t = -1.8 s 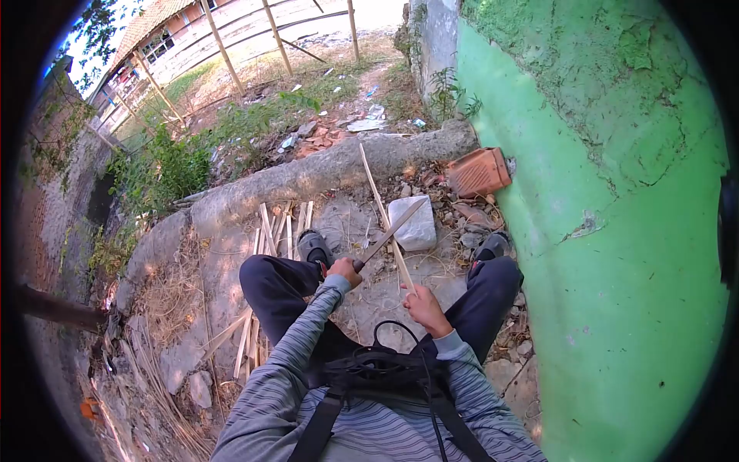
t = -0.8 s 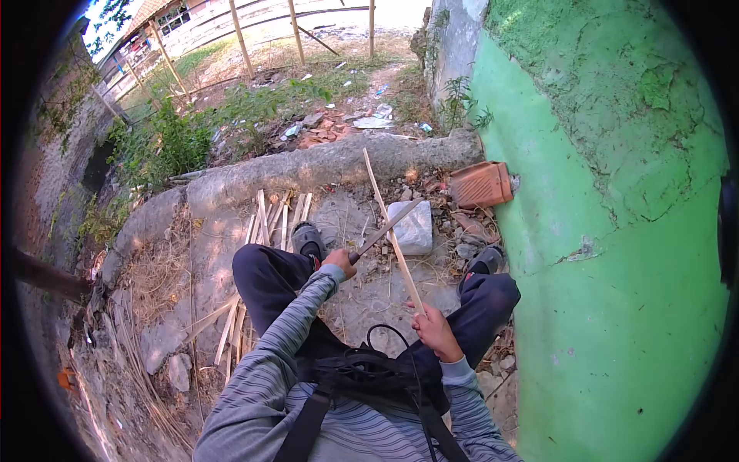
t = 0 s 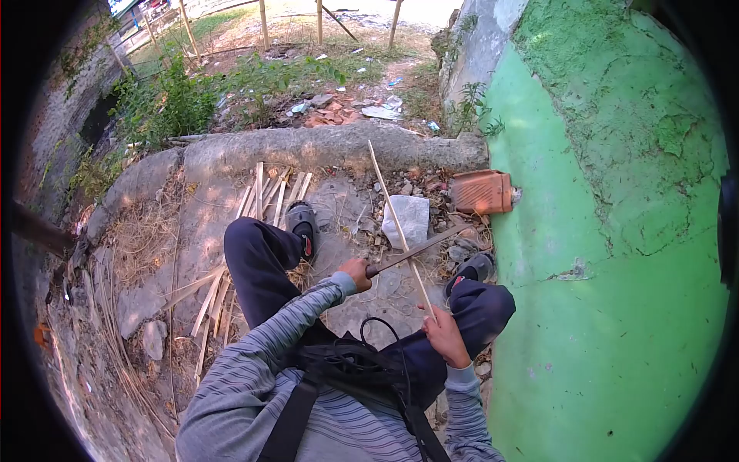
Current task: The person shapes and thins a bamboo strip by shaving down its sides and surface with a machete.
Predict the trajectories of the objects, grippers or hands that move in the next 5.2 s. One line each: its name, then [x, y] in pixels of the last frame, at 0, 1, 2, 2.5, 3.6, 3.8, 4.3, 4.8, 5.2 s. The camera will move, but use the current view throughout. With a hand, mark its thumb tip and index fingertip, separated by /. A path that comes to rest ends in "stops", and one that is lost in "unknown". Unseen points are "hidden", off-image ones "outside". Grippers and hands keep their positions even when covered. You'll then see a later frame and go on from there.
long machete: [416, 249] [406, 251] [391, 231] [403, 248] [394, 251] [377, 242] [397, 242] [375, 223] [370, 216]
long pale bamboo strip: [401, 233] [387, 250] [390, 251] [385, 248] [371, 248] [361, 251] [372, 252] [368, 245] [362, 244]
left hand: [366, 279]/[365, 274] [360, 276]/[363, 270] [347, 267]/[347, 261] [348, 281]/[350, 273] [336, 288]/[338, 281] [323, 275]/[325, 268] [345, 283]/[344, 276] [338, 266]/[335, 262] [340, 255]/[338, 251]
right hand: [429, 317]/[423, 307] [424, 336]/[415, 325] [438, 321]/[444, 304] [425, 315]/[423, 296] [369, 357]/[379, 350] [356, 370]/[366, 365] [374, 356]/[382, 353] [365, 360]/[374, 357] [365, 365]/[373, 361]

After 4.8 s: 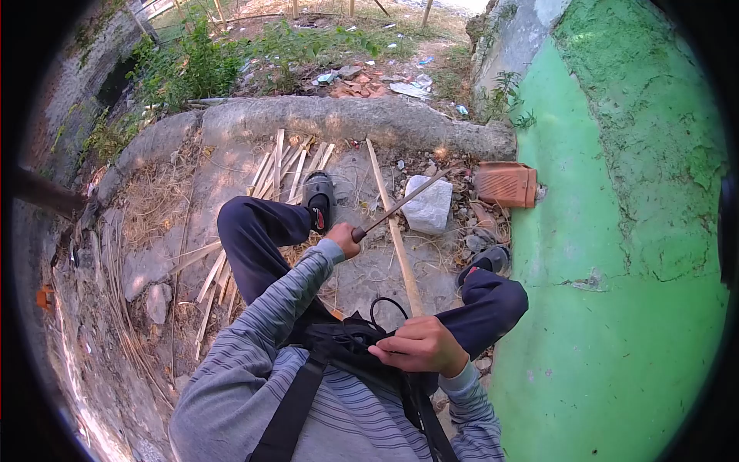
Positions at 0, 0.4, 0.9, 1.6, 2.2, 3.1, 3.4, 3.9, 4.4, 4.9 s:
long machete: [398, 204] [393, 196] [425, 190] [417, 208] [422, 206] [448, 230] [423, 212] [435, 219] stops
long pale bamboo strip: [395, 231] [388, 229] [430, 227] [430, 226] [425, 220] [455, 243] [453, 248] [449, 242] stops
left hand: [356, 245]/[353, 240] [357, 233]/[356, 229] [382, 227]/[381, 223] [374, 252]/[371, 248] [380, 249]/[378, 245] [394, 262]/[397, 257] [384, 247]/[386, 242] stops
right hand: [378, 353]/[389, 351] [377, 358]/[386, 355] [457, 322]/[467, 321] [462, 347]/[470, 339] [470, 344]/[479, 339] [553, 351]/[548, 360] [570, 346]/[557, 365] [550, 352]/[545, 363] [537, 357]/[537, 365] [543, 368]/[541, 372]

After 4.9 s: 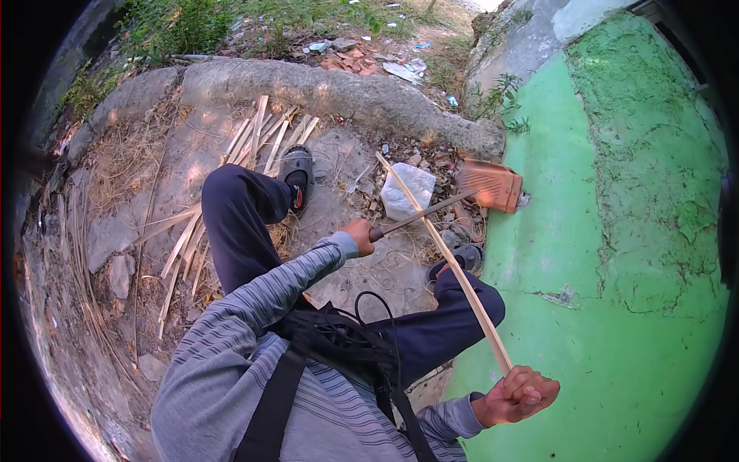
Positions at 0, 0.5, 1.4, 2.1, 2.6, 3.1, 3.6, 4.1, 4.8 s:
long machete: [424, 213] [435, 227] [394, 201] [419, 197] [429, 216] [388, 178] [410, 195] [441, 217] [440, 196]
long pale bamboo strip: [450, 258] [456, 265] [465, 273] [496, 348] [539, 334] [585, 298] [627, 306] [627, 282] [613, 255]
left hand: [366, 243]/[366, 239] [373, 249]/[375, 243] [359, 236]/[354, 233] [385, 244]/[363, 244] [393, 260]/[377, 256] [368, 230]/[350, 235] [374, 244]/[354, 245] [411, 263]/[390, 264] [406, 253]/[388, 255]
right hand: [533, 394]/[527, 394] [535, 402]/[529, 401] [545, 405]/[533, 403] [462, 452]/[466, 445] [551, 407]/[551, 383] [648, 352]/[640, 318] unknown

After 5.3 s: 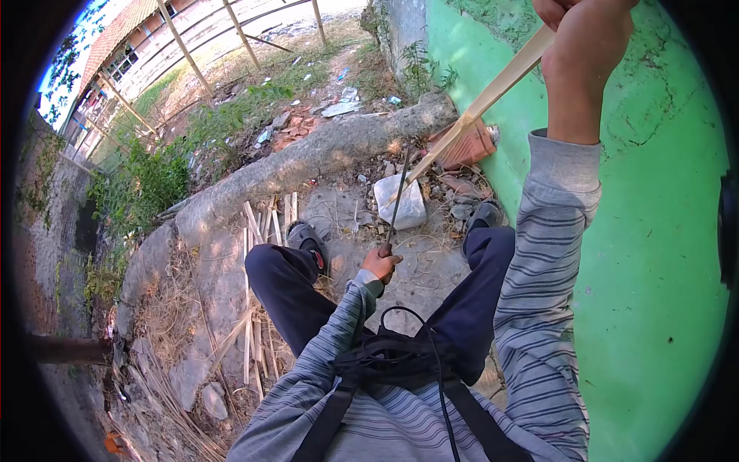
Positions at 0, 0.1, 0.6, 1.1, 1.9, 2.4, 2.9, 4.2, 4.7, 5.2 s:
long machete: [397, 200] [400, 198] [410, 185] [412, 173] [395, 203] [405, 209] [406, 204] [390, 212] [392, 212] [401, 193]
long pale bamboo strip: [476, 110] [470, 110] [466, 112] [455, 109] [442, 113] [443, 117] [439, 121] [434, 149] [437, 154] [437, 161]
left hand: [401, 257]/[391, 262] [402, 259]/[391, 262] [406, 251]/[396, 252] [409, 241]/[399, 244] [400, 252]/[395, 254] [410, 247]/[403, 250] [410, 245]/[403, 248] [393, 244]/[391, 247] [388, 243]/[387, 246] [395, 241]/[394, 244]

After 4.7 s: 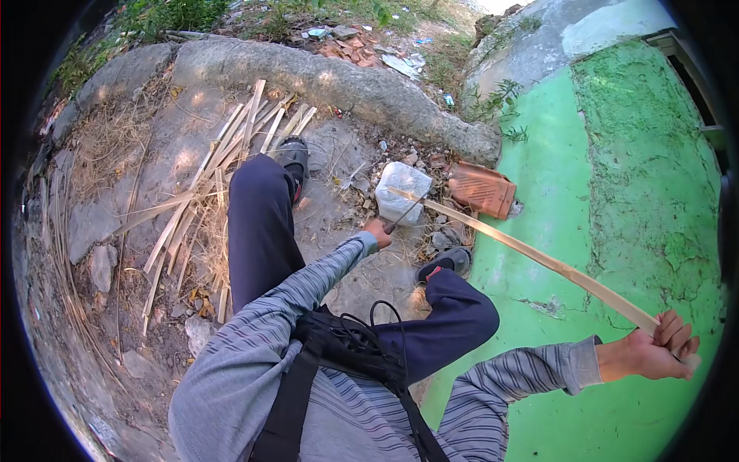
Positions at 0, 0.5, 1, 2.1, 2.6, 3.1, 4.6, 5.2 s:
long machete: [408, 211] [432, 206] [420, 205] [405, 208] [401, 201] [391, 191] [400, 204] [385, 206]
long pale bamboo strip: [552, 263] [544, 264] [543, 270] [543, 273] [567, 306] [547, 295] [538, 271] [539, 270]
left hand: [384, 235]/[379, 236] [395, 242]/[390, 242] [386, 237]/[382, 235] [381, 235]/[374, 229] [375, 233]/[369, 230] [366, 228]/[361, 226] [370, 238]/[367, 235] [364, 240]/[361, 238]

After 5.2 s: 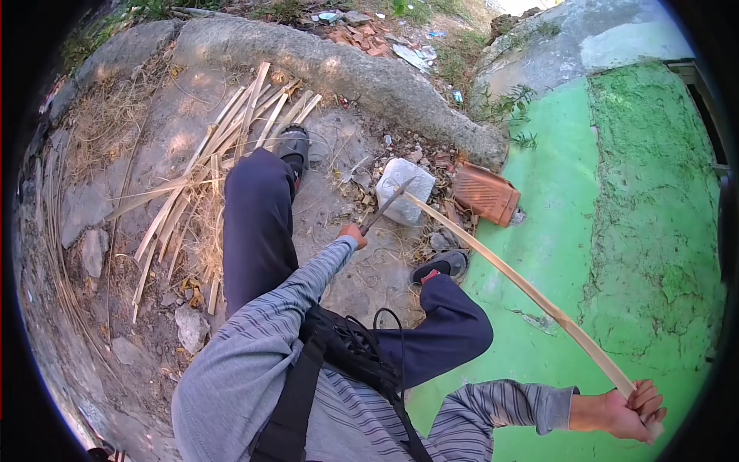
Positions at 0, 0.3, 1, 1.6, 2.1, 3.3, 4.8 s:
long machete: [386, 206] [393, 208] [382, 195] [551, 226] [576, 284] [623, 316] [521, 319]
long pale bamboo strip: [543, 303] [542, 303] [545, 323] [611, 453] [619, 374] [576, 334] [566, 339]
left hand: [362, 240]/[359, 237] [360, 242]/[357, 236] [375, 229]/[367, 228] [477, 314]/[468, 295] [516, 352]/[515, 323] [525, 382]/[518, 361] [554, 359]/[560, 338]

